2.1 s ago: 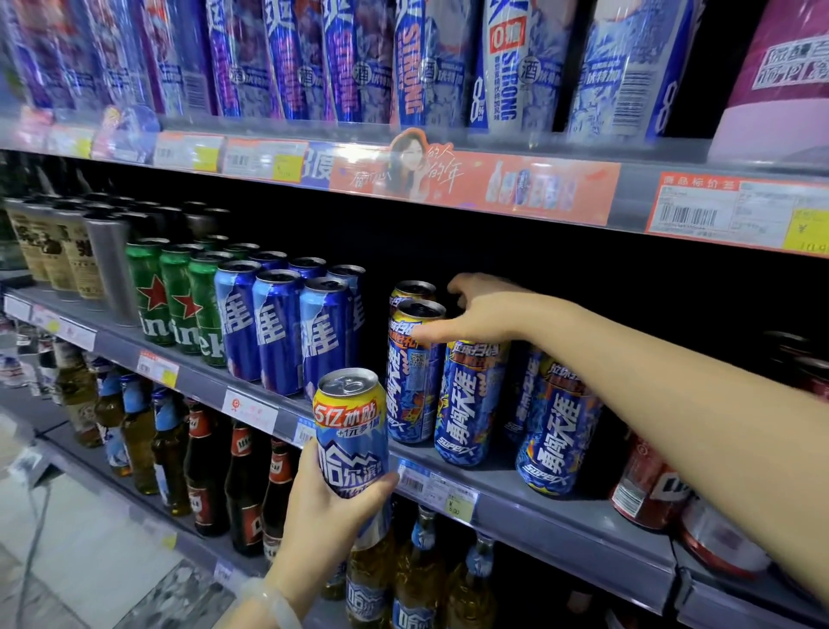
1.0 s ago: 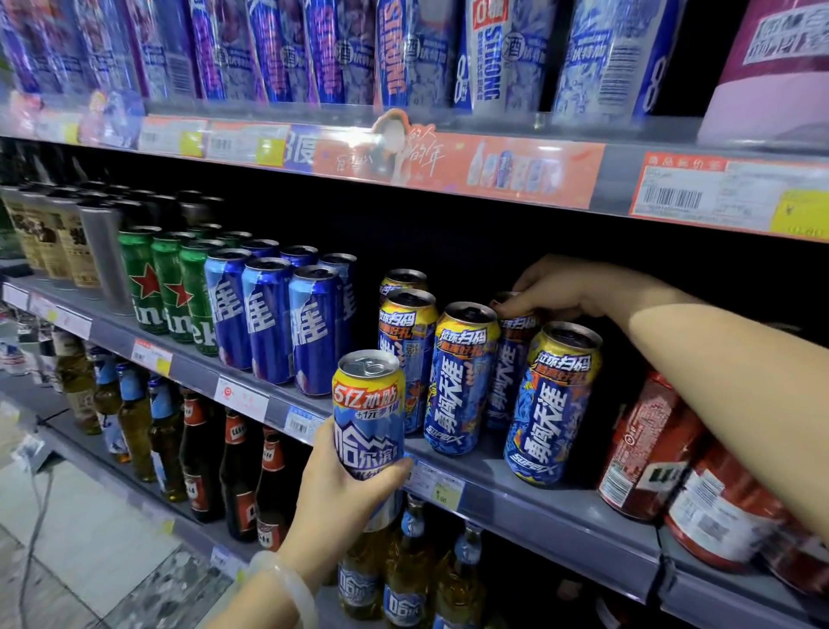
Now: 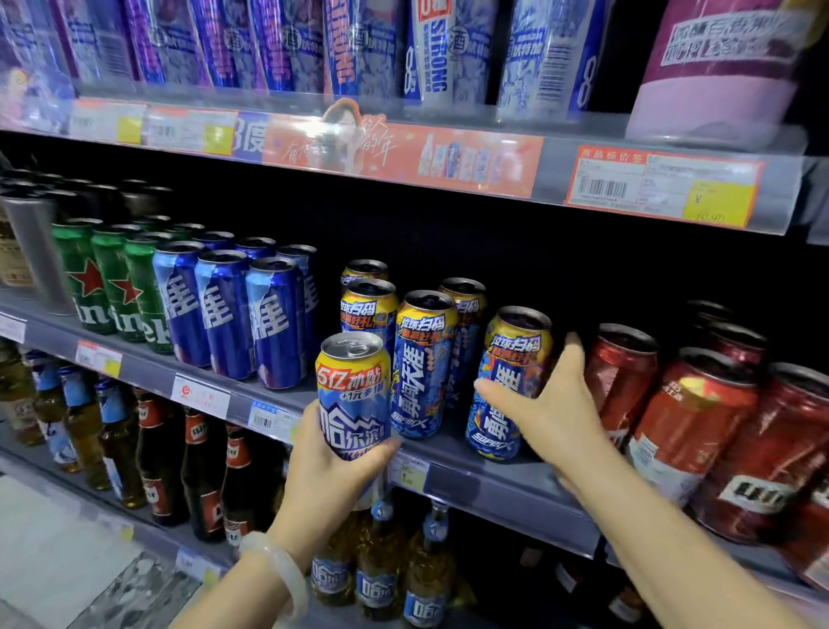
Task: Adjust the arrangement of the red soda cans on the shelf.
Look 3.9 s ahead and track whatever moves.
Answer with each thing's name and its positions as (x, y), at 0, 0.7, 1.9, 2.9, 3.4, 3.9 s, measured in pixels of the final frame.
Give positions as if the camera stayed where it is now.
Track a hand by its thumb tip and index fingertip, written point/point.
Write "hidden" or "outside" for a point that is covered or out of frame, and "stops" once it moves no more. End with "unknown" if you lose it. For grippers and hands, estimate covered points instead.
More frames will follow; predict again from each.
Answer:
blue and yellow Harbin beer can: (354, 410) (348, 416) (309, 399) (345, 387) (343, 380) (343, 402)
blue SuperX beer can with yellow top: (508, 384) (486, 376) stops
blue SuperX beer can with yellow top: (364, 279) (364, 279) (362, 278) (407, 288) stops
left hand: (398, 443)/(357, 397) (391, 451)/(347, 403) (360, 424)/(317, 384) (386, 418)/(346, 378) (384, 412)/(342, 373) (390, 439)/(350, 393)
right hand: (473, 385)/(553, 327) (450, 412)/(499, 385) (384, 289)/(338, 264) (429, 302)/(383, 280) (426, 294)/(389, 261) (449, 397)/(519, 352)

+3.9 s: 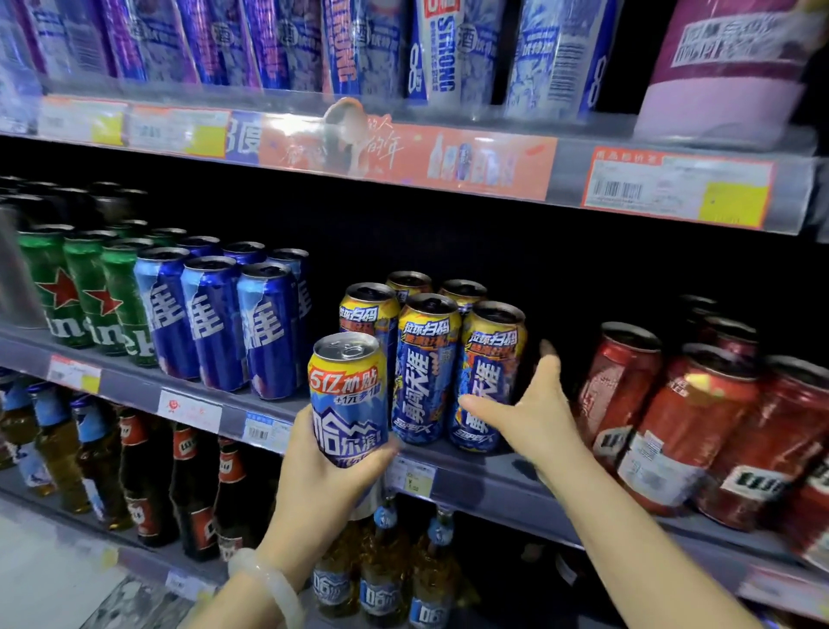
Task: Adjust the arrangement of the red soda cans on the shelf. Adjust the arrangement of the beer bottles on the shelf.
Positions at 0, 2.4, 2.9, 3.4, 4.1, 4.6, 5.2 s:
blue and yellow Harbin beer can: (348, 412) hidden hidden outside outside outside hidden

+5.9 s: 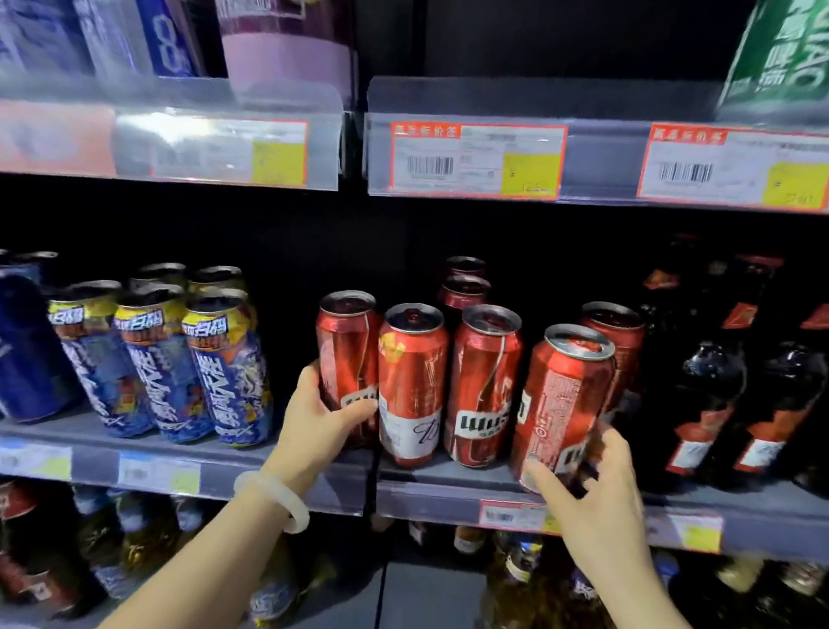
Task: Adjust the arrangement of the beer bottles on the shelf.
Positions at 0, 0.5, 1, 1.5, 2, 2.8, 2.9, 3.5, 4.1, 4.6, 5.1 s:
red Wusu beer can: (348, 363) (357, 348) (361, 297) stops
red Budweiser beer can: (413, 383) (413, 383) (411, 381) (357, 381) (347, 366) stops
red Wusu beer can: (483, 385) (483, 385) (483, 385) (483, 385) (483, 385) (437, 375) (421, 369) (406, 370) stops
red Wusu beer can: (462, 302) (462, 302) (462, 302) (462, 302) (462, 302) (462, 302) (462, 302) (462, 302) (466, 344) (431, 322) (426, 298)
left hand: (384, 400)/(348, 366) (375, 388)/(350, 346) (442, 427)/(406, 385) (389, 432)/(352, 381) (372, 416)/(329, 363) (469, 414)/(439, 376) (448, 403)/(416, 364) (418, 423)/(384, 405) (424, 372)/(373, 297) (418, 366)/(374, 300) (420, 364)/(375, 299)
right hand: (519, 463)/(580, 414) (521, 460)/(578, 416) (446, 511)/(470, 448) (454, 479)/(461, 409) (429, 490)/(438, 415) (428, 359)/(451, 314) (408, 351)/(434, 310) (402, 349)/(422, 302) (460, 311)/(455, 262) (431, 303)/(412, 273) (453, 270)/(425, 246)

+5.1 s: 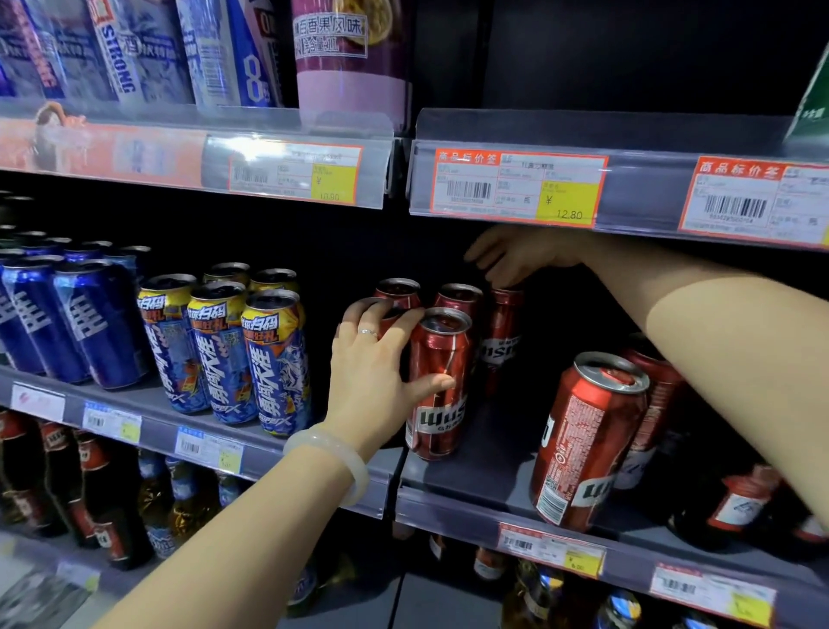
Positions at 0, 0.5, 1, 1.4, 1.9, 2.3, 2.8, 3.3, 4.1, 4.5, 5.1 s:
red Budweiser beer can: (374, 363) (374, 363) (374, 363) (374, 363) (374, 363) (374, 363) (378, 367) (386, 375) stops
red Wusu beer can: (588, 441) (588, 441) (588, 441) (590, 434) (506, 403) (510, 396) (513, 404) stops
red Budweiser beer can: (650, 415) (650, 415) (650, 415) (652, 415) (592, 397) (569, 390) stops
red Wusu beer can: (500, 337) (509, 343) (510, 366) (513, 317) stops
left hand: (450, 377)/(413, 310) (453, 375)/(412, 311) (452, 369)/(404, 303) (626, 505)/(574, 419) (525, 459)/(474, 401) (525, 445)/(474, 393) (414, 404)/(352, 357) (405, 402)/(376, 363) (340, 321)/(376, 334) (370, 329)/(406, 351) (410, 401)/(384, 367)
right hand: (493, 288)/(467, 263) (512, 328)/(494, 282) (507, 345)/(500, 282) (658, 379)/(593, 317) (593, 376)/(565, 315) (566, 371)/(551, 304) (545, 419)/(573, 379) (524, 461)/(560, 410) (525, 466)/(582, 384) (552, 419)/(576, 369) (478, 454)/(525, 425)

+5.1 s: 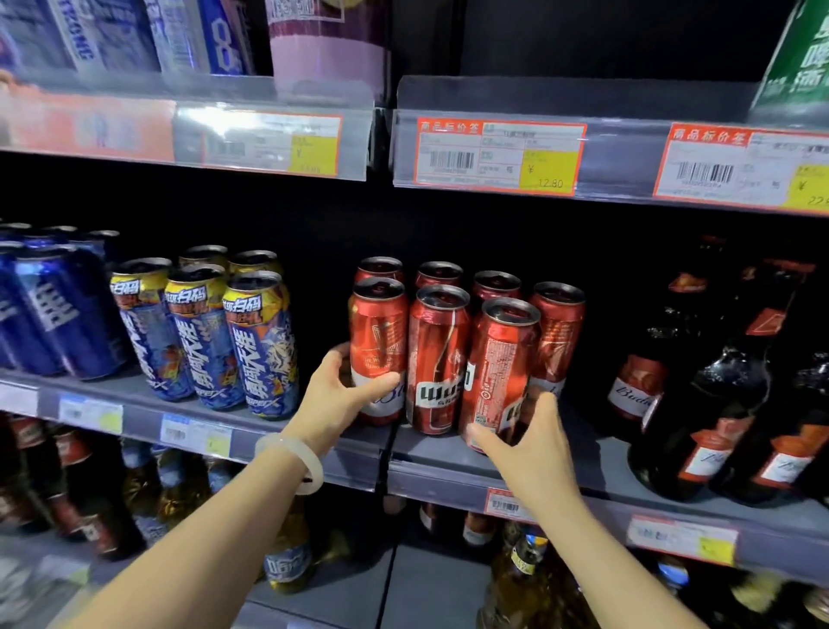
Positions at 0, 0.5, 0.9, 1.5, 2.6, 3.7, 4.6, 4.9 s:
red Wusu beer can: (499, 374) (502, 375) (506, 371) (500, 383) (500, 383) (503, 379) (527, 370) (527, 370)
left hand: (398, 378)/(370, 346) (397, 375)/(368, 342) (401, 387)/(367, 342) (396, 412)/(368, 362) (407, 402)/(368, 360) (394, 401)/(362, 355) stops
right hand: (466, 424)/(509, 395) (471, 426)/(513, 400) (472, 422)/(524, 391) (432, 324)/(451, 271) (415, 339)/(439, 285) (472, 346)/(496, 303) (583, 328)/(585, 264) (527, 382)/(550, 339)

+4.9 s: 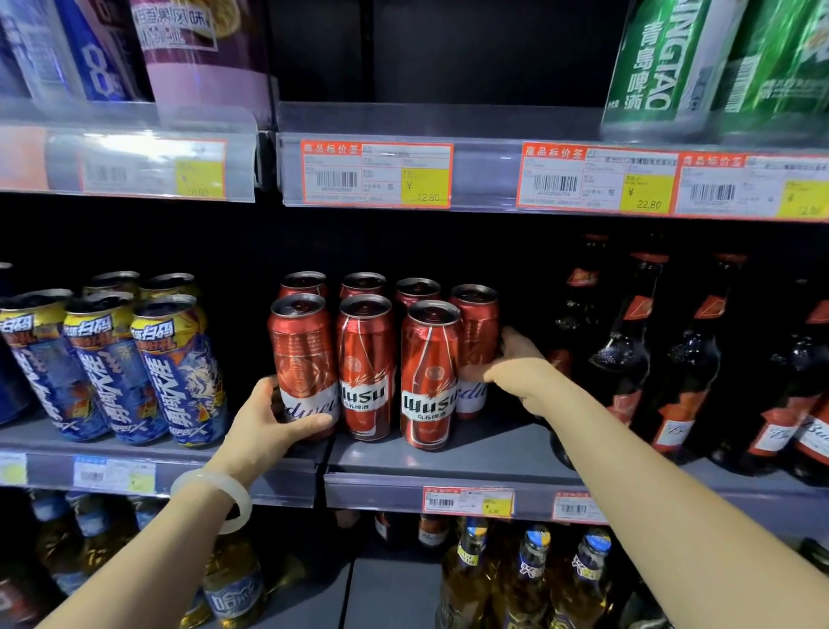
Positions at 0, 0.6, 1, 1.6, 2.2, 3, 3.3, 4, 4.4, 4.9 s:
red Budweiser beer can: (304, 364) (304, 366) (304, 366) (304, 366) (304, 366) (304, 366) (307, 369) (346, 374) (347, 365) (349, 367)
red Wusu beer can: (367, 367) (367, 367) (367, 367) (367, 367) (362, 368) (403, 383) stops
red Wusu beer can: (430, 374) (430, 374) (430, 374) (462, 377) (468, 381) stops
red Budweiser beer can: (473, 350) (507, 387) (374, 441) (244, 437) (253, 416) (214, 411) (196, 414) (258, 370) (288, 365) (288, 366)
left hand: (333, 416)/(300, 377) (383, 469)/(341, 412) (436, 515)/(403, 436) (311, 480)/(269, 436) (311, 464)/(272, 418) (283, 458)/(241, 417) (262, 461)/(221, 418) (307, 413)/(276, 376) (324, 412)/(294, 370) (359, 452)/(333, 418)
right hand: (453, 381)/(475, 338) (493, 412)/(515, 367) (370, 496)/(382, 423) (441, 396)/(478, 370) (334, 336)/(372, 271) (286, 314)/(327, 274) (277, 345)/(314, 303) (317, 351)/(345, 306) (319, 345)/(347, 300) (439, 352)/(487, 284)

